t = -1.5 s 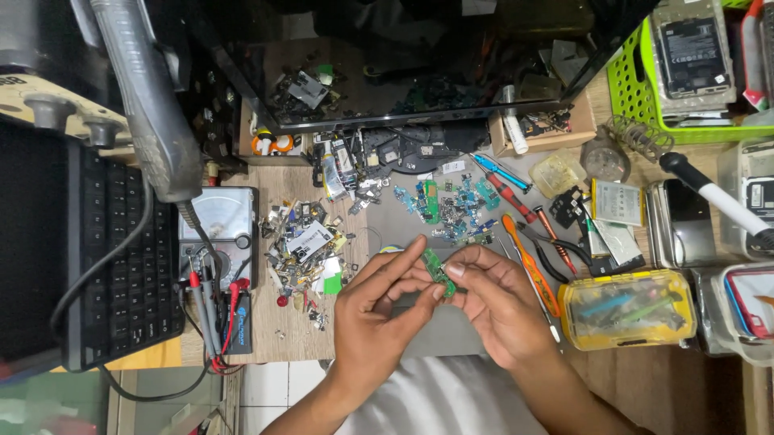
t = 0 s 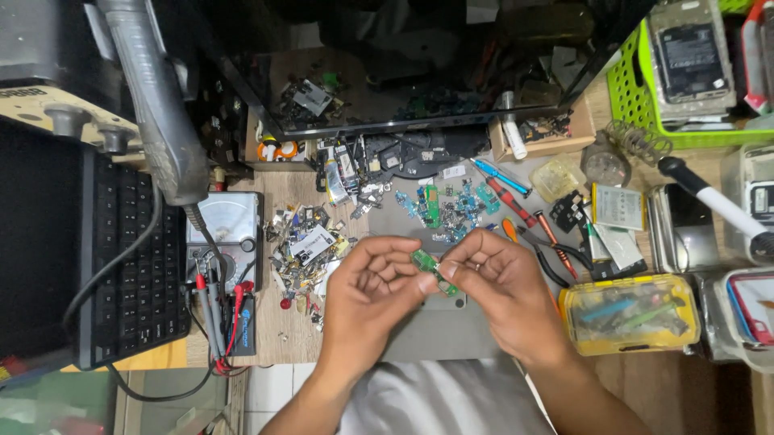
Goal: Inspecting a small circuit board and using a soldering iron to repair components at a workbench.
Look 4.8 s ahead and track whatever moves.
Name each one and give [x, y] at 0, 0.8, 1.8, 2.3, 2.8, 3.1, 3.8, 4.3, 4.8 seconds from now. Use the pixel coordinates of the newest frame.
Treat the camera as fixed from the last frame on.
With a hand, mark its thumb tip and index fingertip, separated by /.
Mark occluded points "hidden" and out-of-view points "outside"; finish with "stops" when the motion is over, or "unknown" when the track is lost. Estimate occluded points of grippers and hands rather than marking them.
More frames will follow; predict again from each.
small green circuit board: [435, 273] [472, 192] [481, 211] [482, 209] [488, 220] [487, 235] [486, 243] [479, 242] [479, 253]
left hand: [432, 284]/[415, 248] [446, 175]/[423, 172] [470, 197]/[424, 199] [471, 192]/[423, 197] [469, 211]/[472, 211] [476, 223]/[465, 232] [469, 229]/[451, 241] [469, 229]/[455, 242] [470, 237]/[458, 253]
right hand: [446, 265]/[449, 271] [463, 211]/[482, 174] [473, 223]/[488, 192] [475, 224]/[488, 192] [490, 235]/[504, 204] [487, 248]/[497, 221] [486, 253]/[492, 225] [493, 220]/[497, 203] [491, 233]/[506, 215]

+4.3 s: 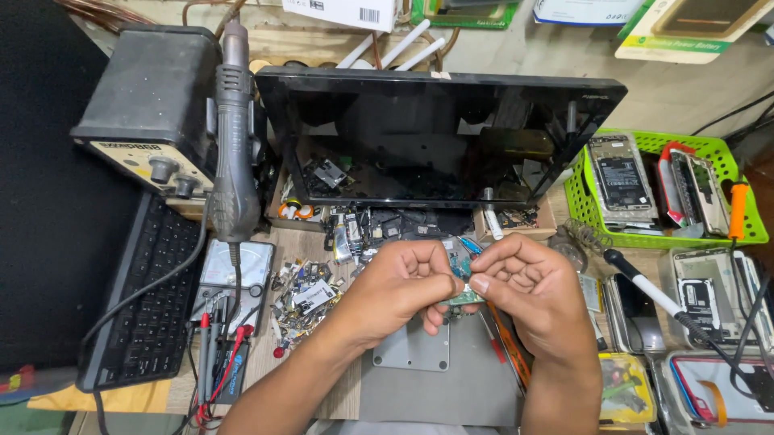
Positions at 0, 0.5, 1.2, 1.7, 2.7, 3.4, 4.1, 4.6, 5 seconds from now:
small green circuit board: [464, 296] [465, 304] [463, 298] [476, 216] [441, 231] [438, 236] [437, 238] [439, 246] [438, 244]
left hand: [457, 285]/[447, 293] [459, 291]/[449, 301] [456, 286]/[446, 296] [467, 201]/[460, 211] [431, 217]/[429, 226] [434, 219]/[418, 229] [436, 221]/[419, 230] [435, 230]/[424, 236] [430, 229]/[422, 236]
right hand: [476, 281]/[479, 268] [474, 290]/[486, 277] [473, 282]/[482, 272] [488, 196]/[507, 183] [447, 210]/[457, 197] [450, 217]/[453, 207] [448, 222]/[454, 210] stops

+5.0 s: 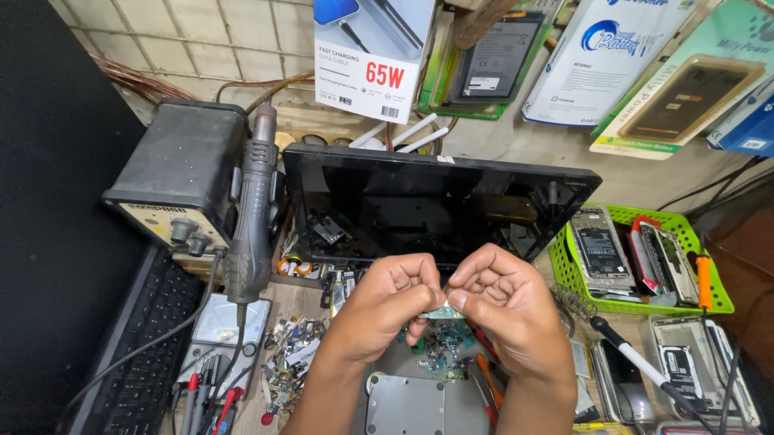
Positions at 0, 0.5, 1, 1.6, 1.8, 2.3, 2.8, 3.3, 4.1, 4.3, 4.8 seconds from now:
small green circuit board: [444, 312] [448, 310] [447, 312] [445, 317] [446, 315] [462, 302] [453, 318] [470, 325] [492, 348] [478, 369] [464, 392]
left hand: [437, 297]/[429, 304] [441, 300]/[430, 304] [435, 303]/[430, 306] [437, 302]/[434, 308] [438, 298]/[433, 308] [448, 310]/[453, 256] [444, 323]/[455, 308] [459, 329]/[460, 317] [458, 368]/[472, 319] [436, 350]/[457, 363] [446, 377]/[447, 387]
right hand: [452, 295]/[457, 283] [459, 303]/[452, 294] [458, 299]/[452, 294] [454, 302]/[460, 289] [454, 300]/[462, 289] [477, 291]/[487, 283] [468, 303]/[482, 291] [485, 310]/[472, 304] [487, 357]/[502, 342] [480, 381]/[489, 363] [484, 388]/[463, 382]

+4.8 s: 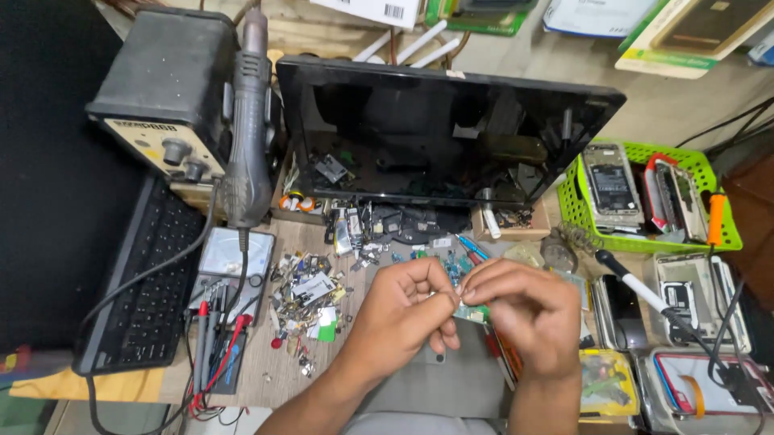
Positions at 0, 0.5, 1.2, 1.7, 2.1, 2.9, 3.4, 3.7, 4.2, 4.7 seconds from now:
small green circuit board: [469, 312] [461, 306] [468, 296] [468, 295] [469, 296] [482, 291] [466, 285] [462, 288] [454, 291] [439, 302]
left hand: [451, 300]/[452, 309] [458, 303]/[450, 307] [474, 311]/[472, 300] [467, 311]/[469, 304] [465, 311]/[461, 294] [474, 318]/[477, 283] [465, 313]/[465, 293] [463, 309]/[463, 292] [455, 308]/[451, 295] [439, 315]/[446, 302]
right hand: [491, 304]/[469, 302] [463, 293]/[462, 299] [482, 294]/[489, 284] [482, 291]/[483, 296] [482, 289]/[486, 296] [489, 279]/[488, 289] [479, 288]/[479, 290] [475, 295]/[473, 286] [470, 298]/[472, 297] [455, 307]/[459, 303]

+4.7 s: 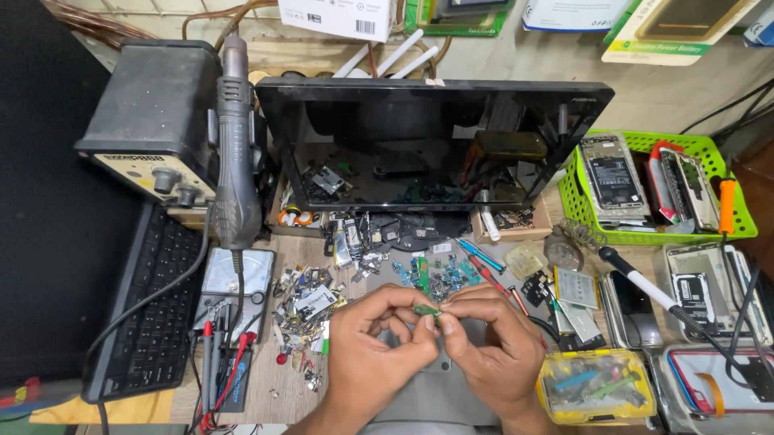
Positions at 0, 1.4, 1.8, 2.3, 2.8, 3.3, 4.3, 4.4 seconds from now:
small green circuit board: [428, 311] [426, 304] [427, 304] [431, 305] [452, 310] [445, 304] [457, 325] [458, 325]
left hand: [430, 324]/[435, 310] [432, 316]/[433, 308] [433, 315]/[431, 308] [440, 317]/[436, 306] [437, 319]/[442, 304] [437, 308]/[437, 304] [456, 333]/[459, 323] [459, 332]/[459, 323]
right hand: [443, 315]/[448, 311] [446, 313]/[444, 308] [449, 310]/[446, 308] [452, 314]/[449, 308] [463, 307]/[473, 312] [461, 300]/[458, 301] [469, 323]/[472, 318] [471, 323]/[472, 319]

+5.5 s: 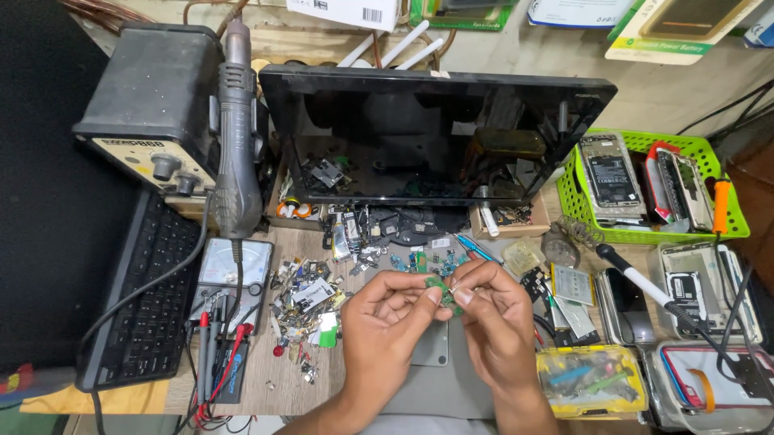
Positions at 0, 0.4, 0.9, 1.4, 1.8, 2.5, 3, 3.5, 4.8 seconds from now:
small green circuit board: [444, 294] [442, 291] [441, 291] [446, 296] [450, 287] [447, 302] [458, 297] stops
left hand: [437, 295]/[432, 286] [438, 295]/[431, 286] [438, 296]/[431, 287] [438, 294]/[431, 280] [450, 302]/[441, 274] [444, 317]/[440, 292] [459, 323]/[445, 288] [453, 307]/[448, 270] [454, 305]/[446, 264]
right hand: [462, 294]/[460, 295] [458, 292]/[459, 296] [459, 294]/[459, 295] [455, 291]/[450, 298] [457, 288]/[455, 286] [454, 317]/[469, 268] [465, 306]/[476, 289] stops

